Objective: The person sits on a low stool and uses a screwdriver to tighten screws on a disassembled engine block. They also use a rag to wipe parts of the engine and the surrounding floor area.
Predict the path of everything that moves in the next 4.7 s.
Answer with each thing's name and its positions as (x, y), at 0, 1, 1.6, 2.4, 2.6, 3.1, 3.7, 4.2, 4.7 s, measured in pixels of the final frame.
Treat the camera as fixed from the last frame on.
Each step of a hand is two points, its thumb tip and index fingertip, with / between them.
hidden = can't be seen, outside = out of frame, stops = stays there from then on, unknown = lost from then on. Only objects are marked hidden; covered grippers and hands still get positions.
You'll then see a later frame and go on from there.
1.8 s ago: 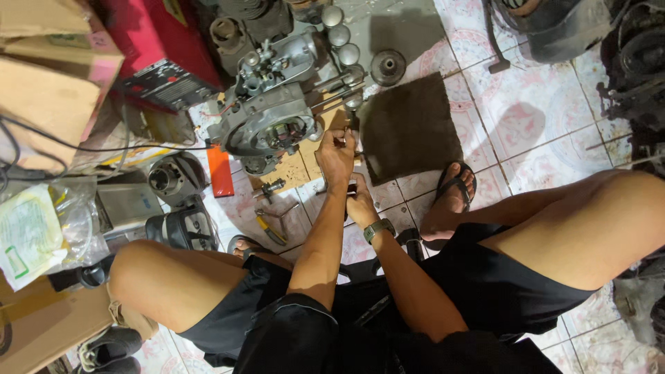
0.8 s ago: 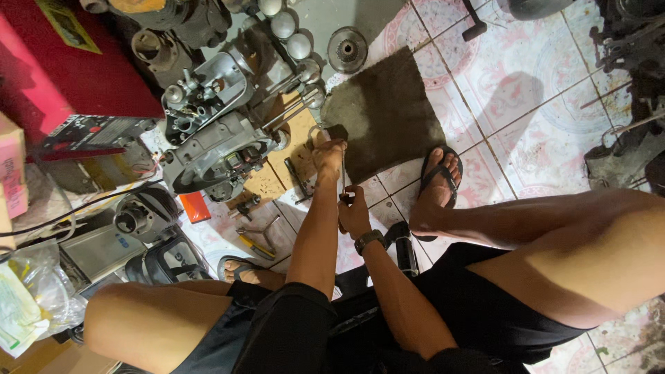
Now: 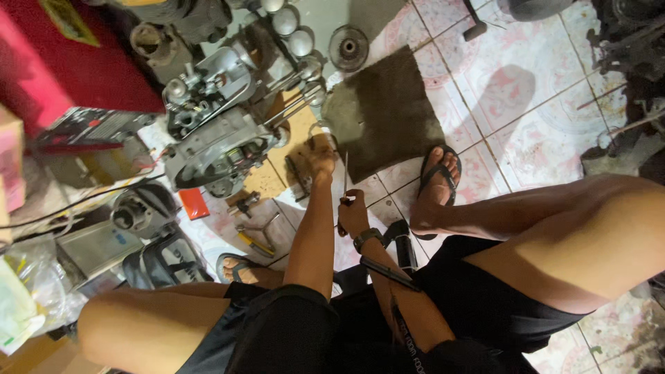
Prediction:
screwdriver with black and yellow handle: (345, 194) (251, 227) (248, 225) (252, 222) (251, 223) (253, 220) (251, 224) stops
left hand: (312, 142)/(320, 139) (233, 193)/(232, 185) (233, 188)/(229, 180) (232, 187)/(225, 177) (228, 188)/(220, 176) (230, 189)/(219, 175) (231, 186)/(222, 172) stops
right hand: (339, 205)/(345, 195) (258, 235)/(255, 222) (252, 231)/(251, 218) (256, 230)/(255, 215) (254, 232)/(254, 214) (259, 228)/(256, 213) (254, 230)/(251, 217) (253, 228)/(247, 221) (253, 228)/(246, 220)

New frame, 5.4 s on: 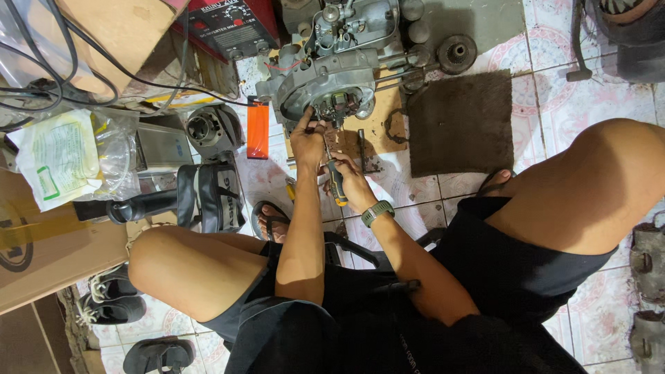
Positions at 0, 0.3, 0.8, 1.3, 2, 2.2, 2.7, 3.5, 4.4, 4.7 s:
left hand: (324, 124)/(314, 109) (324, 124)/(313, 110) (325, 122)/(313, 110) (288, 112)/(274, 88) (284, 125)/(275, 120) (317, 119)/(322, 129) (325, 123)/(321, 126) stops
right hand: (337, 164)/(329, 155) (339, 163)/(330, 155) (335, 161)/(327, 159) (331, 155)/(317, 166) (328, 162)/(321, 173) (319, 167)/(327, 168) (323, 163)/(327, 165) (324, 153)/(319, 166) (330, 150)/(326, 160) (323, 149)/(322, 156)

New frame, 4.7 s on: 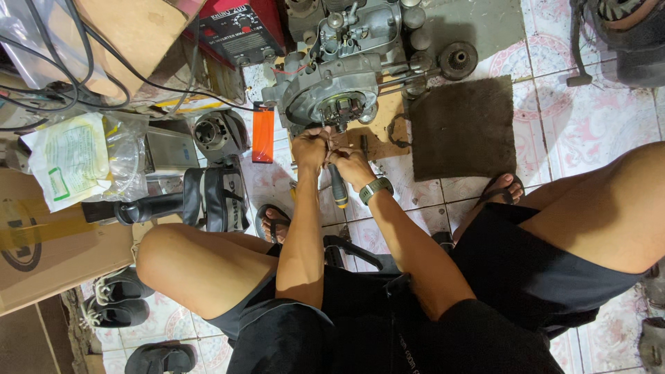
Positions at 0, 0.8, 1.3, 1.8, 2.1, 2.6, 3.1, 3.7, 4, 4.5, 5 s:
left hand: (330, 130)/(326, 131) (333, 130)/(328, 132) (332, 131)/(326, 132) (332, 128)/(331, 131) (332, 130)/(329, 133) (332, 132)/(329, 133) (330, 130)/(330, 131) (329, 130)/(332, 131) (323, 127)/(331, 130) (318, 116)/(320, 117) (322, 113)/(324, 118)

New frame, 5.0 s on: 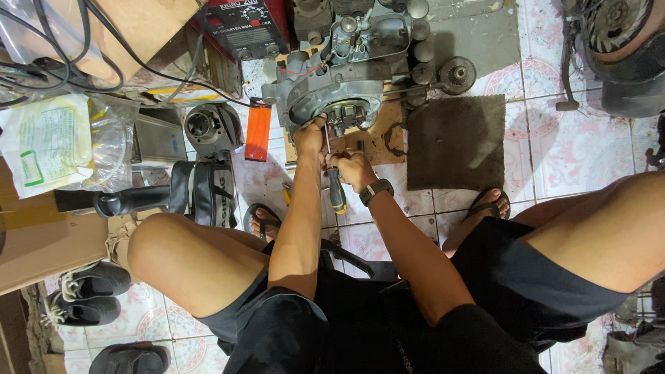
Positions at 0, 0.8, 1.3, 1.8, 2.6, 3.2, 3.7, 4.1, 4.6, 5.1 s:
right hand: (332, 158)/(332, 163) (331, 159)/(332, 166) (321, 153)/(323, 160) (327, 160)/(333, 167) (319, 156)/(323, 162) (317, 152)/(320, 157) (320, 156)/(322, 159) (331, 158)/(330, 162) (327, 155)/(327, 161) (328, 153)/(328, 160)

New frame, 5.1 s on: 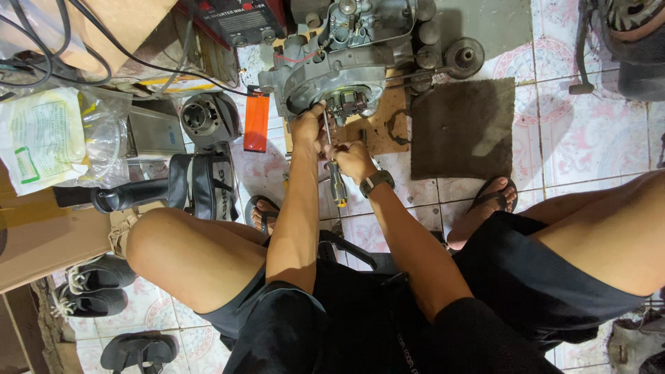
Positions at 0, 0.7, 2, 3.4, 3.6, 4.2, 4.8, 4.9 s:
screwdriver with black and yellow handle: (332, 159) (348, 163) (365, 122) (373, 132) stops
round stator plate with coils: (347, 102) (347, 102) (344, 105) (355, 113) stops
left hand: (329, 101)/(325, 109) (328, 104)/(325, 112) (326, 106)/(324, 108) (331, 116)/(330, 119) (331, 118)/(329, 120) (332, 121)/(330, 123) (327, 119)/(323, 130) (330, 120)/(327, 132)
right hand: (328, 147)/(329, 154) (335, 163)/(336, 173) (337, 104)/(348, 110) (346, 112)/(356, 121) (347, 113)/(357, 119) (347, 111)/(355, 121) (343, 113)/(351, 121) (344, 115)/(350, 122)

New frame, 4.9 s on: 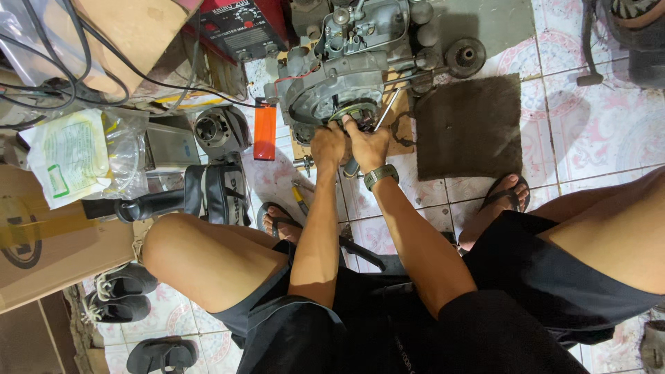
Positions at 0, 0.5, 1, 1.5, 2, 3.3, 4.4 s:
screwdriver with black and yellow handle: (372, 133) (374, 135) (375, 135) (377, 134) (378, 135) (382, 146) (502, 174)
round stator plate with coils: (355, 115) (358, 118) (357, 117) (359, 117) (360, 118) (367, 134) (478, 156)
left hand: (333, 125)/(331, 137) (336, 130)/(340, 133) (333, 126)/(331, 138) (336, 124)/(336, 131) (339, 127)/(337, 130) (342, 117)/(337, 122) (477, 129)/(462, 132)
right hand: (345, 119)/(351, 126) (350, 114)/(355, 126) (348, 117)/(358, 121) (350, 118)/(359, 126) (351, 116)/(360, 122) (358, 127)/(368, 130) (490, 146)/(489, 162)

